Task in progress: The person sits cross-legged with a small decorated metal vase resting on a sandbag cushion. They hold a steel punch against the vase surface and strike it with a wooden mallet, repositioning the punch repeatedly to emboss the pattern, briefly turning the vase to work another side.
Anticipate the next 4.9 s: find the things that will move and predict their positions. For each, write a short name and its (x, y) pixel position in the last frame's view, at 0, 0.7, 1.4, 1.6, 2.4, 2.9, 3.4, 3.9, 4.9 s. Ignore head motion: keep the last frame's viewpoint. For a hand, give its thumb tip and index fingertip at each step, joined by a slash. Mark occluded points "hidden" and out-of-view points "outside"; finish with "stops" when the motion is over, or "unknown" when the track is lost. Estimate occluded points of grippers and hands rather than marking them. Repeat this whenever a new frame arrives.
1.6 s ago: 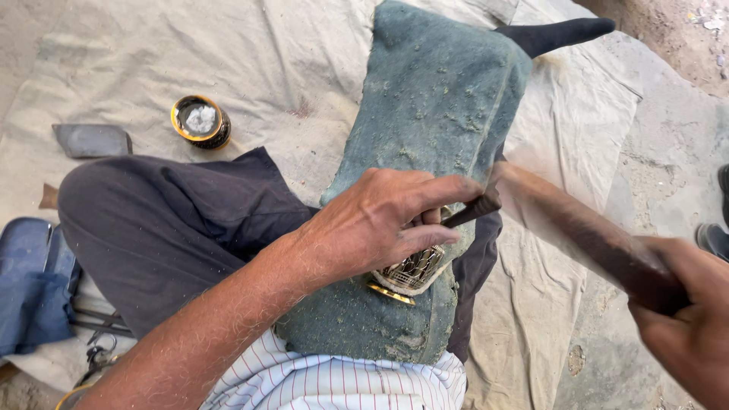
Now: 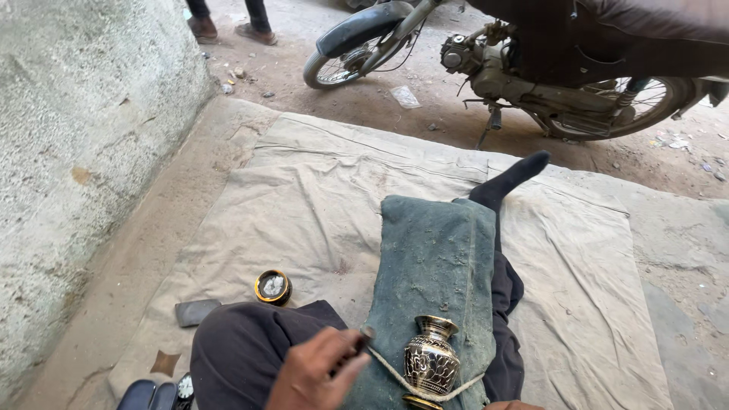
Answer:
steel punch: (354, 347) (423, 345) (451, 353) (460, 356) (463, 360) (461, 357) (460, 365) (455, 370) (467, 360)
wooden mallet: hidden outside (619, 343) (601, 328) (563, 366) (513, 346) (531, 362) (595, 390) (545, 319)
left hand: (361, 358)/(357, 333) (432, 371)/(424, 347) (455, 374)/(450, 338) (459, 382)/(457, 341) (458, 382)/(458, 342) (457, 378)/(457, 343) (453, 385)/(456, 350) (453, 389)/(456, 359) (461, 381)/(461, 348)
right hand: outside/(512, 409) outside outside/(590, 392) (618, 409)/(614, 376) (613, 394)/(602, 368) (572, 378)/(564, 347) (580, 397)/(569, 362) outside/(612, 402) (569, 394)/(558, 355)

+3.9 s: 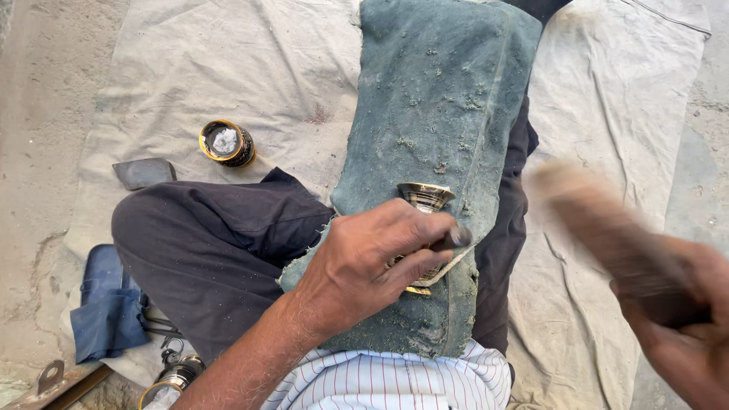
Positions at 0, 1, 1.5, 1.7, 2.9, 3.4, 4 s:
steel punch: (449, 239) (468, 225) (467, 222) (467, 223) (464, 218) (463, 215) (462, 223)
wooden mallet: (615, 245) (588, 165) (545, 200) (576, 182) (650, 150) (649, 150) (580, 218)
left hand: (443, 262)/(452, 225) (454, 251)/(462, 210) (456, 251)/(464, 207) (455, 251)/(462, 208) (451, 247)/(456, 206) (448, 245)/(457, 199) (449, 246)/(462, 196)
right hand: (621, 286)/(632, 258) (594, 258)/(595, 212) (585, 246)/(591, 211) (574, 237)/(583, 207) (581, 241)/(589, 199) (573, 220)/(577, 192) (625, 266)/(636, 240)

